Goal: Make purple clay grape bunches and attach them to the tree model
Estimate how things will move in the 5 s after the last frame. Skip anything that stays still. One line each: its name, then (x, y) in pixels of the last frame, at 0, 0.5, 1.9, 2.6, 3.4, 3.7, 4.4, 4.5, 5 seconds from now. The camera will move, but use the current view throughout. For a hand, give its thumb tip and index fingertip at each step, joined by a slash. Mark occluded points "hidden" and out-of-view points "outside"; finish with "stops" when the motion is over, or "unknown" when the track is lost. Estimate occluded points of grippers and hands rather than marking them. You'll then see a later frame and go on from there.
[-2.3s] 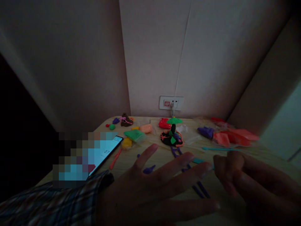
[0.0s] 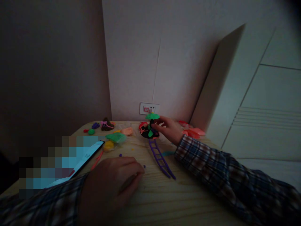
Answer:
clay tree model with green canopy and purple ladder: (150, 130) (156, 119) (161, 125) (158, 129) (158, 131) (157, 132) (157, 132) (157, 133) (160, 130)
left hand: (136, 171)/(142, 181) (142, 163)/(147, 144) (163, 182)/(154, 196) (166, 168)/(160, 178) (169, 187)/(159, 186) (166, 191)/(157, 188) (164, 193)/(155, 188) (163, 193)/(155, 187) (161, 208)/(159, 177)
right hand: (148, 125)/(148, 121) (154, 110)/(156, 111) (163, 118)/(164, 117) (160, 125)/(161, 125) (158, 127)/(160, 127) (158, 127)/(161, 127) (158, 127)/(161, 128) (158, 127)/(162, 128) (162, 124)/(163, 124)

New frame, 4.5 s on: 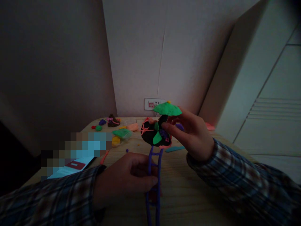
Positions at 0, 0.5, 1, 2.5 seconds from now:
clay tree model with green canopy and purple ladder: (158, 132) (161, 128) (161, 129) (163, 141)
left hand: (166, 189)/(158, 183) (164, 203)/(162, 173) (161, 200)/(162, 171) (141, 171)/(150, 171)
right hand: (161, 124)/(165, 125) (165, 121)/(167, 121) (166, 121)/(166, 119) (162, 134)/(161, 131)

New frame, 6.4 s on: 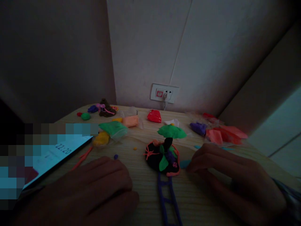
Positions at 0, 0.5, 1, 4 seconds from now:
left hand: (106, 196)/(133, 202) (101, 172)/(119, 187) (107, 175)/(128, 179) unknown
right hand: (203, 168)/(189, 178) (202, 168)/(188, 178) (202, 169)/(187, 180) (137, 152)/(138, 174)

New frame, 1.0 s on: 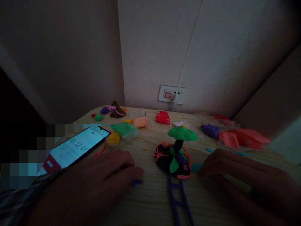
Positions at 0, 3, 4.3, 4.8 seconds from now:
tapered purple clay lump: (135, 183) hidden (139, 203) (143, 217)
tiny yellow clay bit: (144, 149) hidden hidden outside
right hand: (216, 173)/(200, 184) (148, 152)/(150, 174) (152, 197)/(154, 223) (146, 209)/outside

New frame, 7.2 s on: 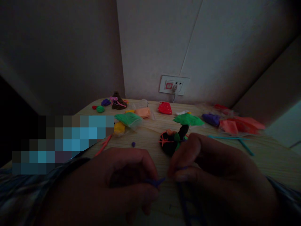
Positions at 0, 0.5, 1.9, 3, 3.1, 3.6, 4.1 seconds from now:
tapered purple clay lump: (155, 183) (155, 187) (155, 189) (155, 189) (155, 189) (153, 184) (149, 179)
small purple clay grape piece: (179, 169) (181, 170) (180, 154) (183, 172) (188, 178) (191, 168) (182, 166)
left hand: (162, 198)/(155, 195) (168, 178)/(164, 175) (158, 202)/(152, 198) (168, 185)/(165, 180) (166, 185)/(164, 181) (156, 195)/(153, 199) (164, 198)/(159, 199)
right hand: (160, 169)/(185, 176) (159, 172)/(191, 176) (167, 158)/(173, 147) (164, 195)/(178, 173) (168, 219)/(187, 183) (170, 183)/(187, 189) (162, 182)/(172, 177)

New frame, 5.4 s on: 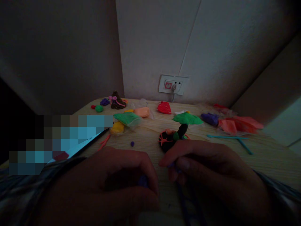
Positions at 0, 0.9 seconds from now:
left hand: (160, 199)/(149, 201) (161, 206)/(151, 209)

